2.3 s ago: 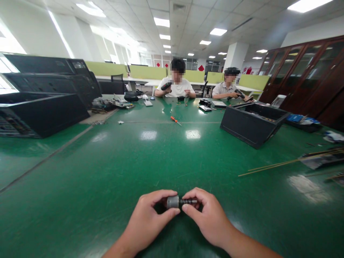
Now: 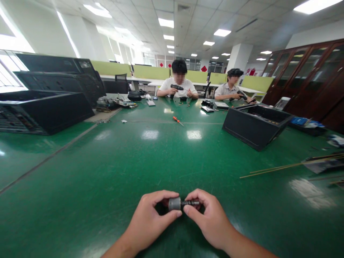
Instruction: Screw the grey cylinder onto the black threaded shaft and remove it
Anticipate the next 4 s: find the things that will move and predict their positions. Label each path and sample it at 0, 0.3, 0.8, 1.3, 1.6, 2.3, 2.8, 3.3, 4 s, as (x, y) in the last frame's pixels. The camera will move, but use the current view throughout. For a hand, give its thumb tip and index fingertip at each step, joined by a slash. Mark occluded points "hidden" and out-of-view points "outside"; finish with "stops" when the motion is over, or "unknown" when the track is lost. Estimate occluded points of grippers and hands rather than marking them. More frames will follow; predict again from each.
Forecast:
right hand: (186, 209)/(185, 206) (186, 207)/(185, 207) (187, 207)/(186, 206) (187, 206)/(187, 206) (188, 206)/(189, 206) (189, 205)/(190, 205) (189, 203)/(191, 204) (190, 201)/(192, 201) (192, 200)/(193, 200)

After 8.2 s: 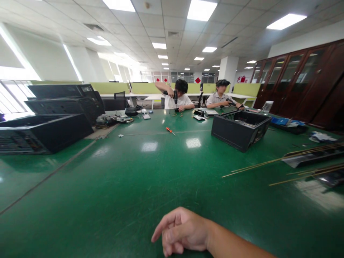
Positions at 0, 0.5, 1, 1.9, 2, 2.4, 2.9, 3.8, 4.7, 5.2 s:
right hand: (164, 243)/(152, 243) (164, 241)/(151, 243) (166, 225)/(159, 208) (173, 218)/(167, 205) (172, 217)/(167, 207) (169, 215)/(166, 208) (168, 212)/(167, 210) (169, 210)/(168, 209) stops

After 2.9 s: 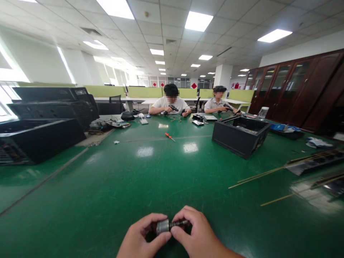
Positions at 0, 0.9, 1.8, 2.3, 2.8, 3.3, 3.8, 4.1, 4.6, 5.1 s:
left hand: (170, 232)/(169, 221) (170, 232)/(169, 221) (168, 230)/(166, 219) (168, 230)/(166, 219) (168, 230)/(166, 219) (168, 230)/(165, 219) (166, 230)/(164, 218) stops
right hand: (175, 232)/(173, 229) (175, 229)/(174, 228) (176, 230)/(174, 227) (177, 228)/(174, 225) (177, 228)/(174, 225) (177, 227)/(176, 226) (178, 227)/(176, 225) (178, 225)/(176, 224) (177, 225)/(176, 223) (178, 224)/(176, 221)

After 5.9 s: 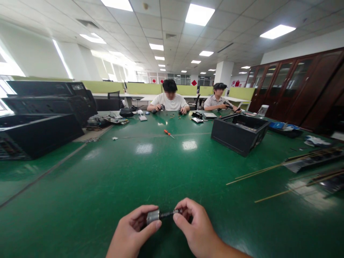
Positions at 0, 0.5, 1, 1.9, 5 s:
right hand: (175, 216)/(174, 214) (175, 214)/(175, 214) (175, 214)/(175, 215) (177, 211)/(177, 212) outside

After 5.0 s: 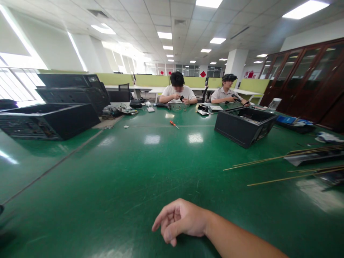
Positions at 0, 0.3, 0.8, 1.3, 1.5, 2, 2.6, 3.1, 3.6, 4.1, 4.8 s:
grey cylinder with black threaded shaft: hidden hidden hidden (125, 215) (165, 195) (168, 195) stops
right hand: (163, 240)/(154, 233) (161, 239)/(153, 234) (161, 239)/(154, 234) (166, 213)/(163, 201) (184, 195)/(177, 178) (178, 201)/(173, 190) (174, 202)/(171, 197) (173, 199)/(170, 197) stops

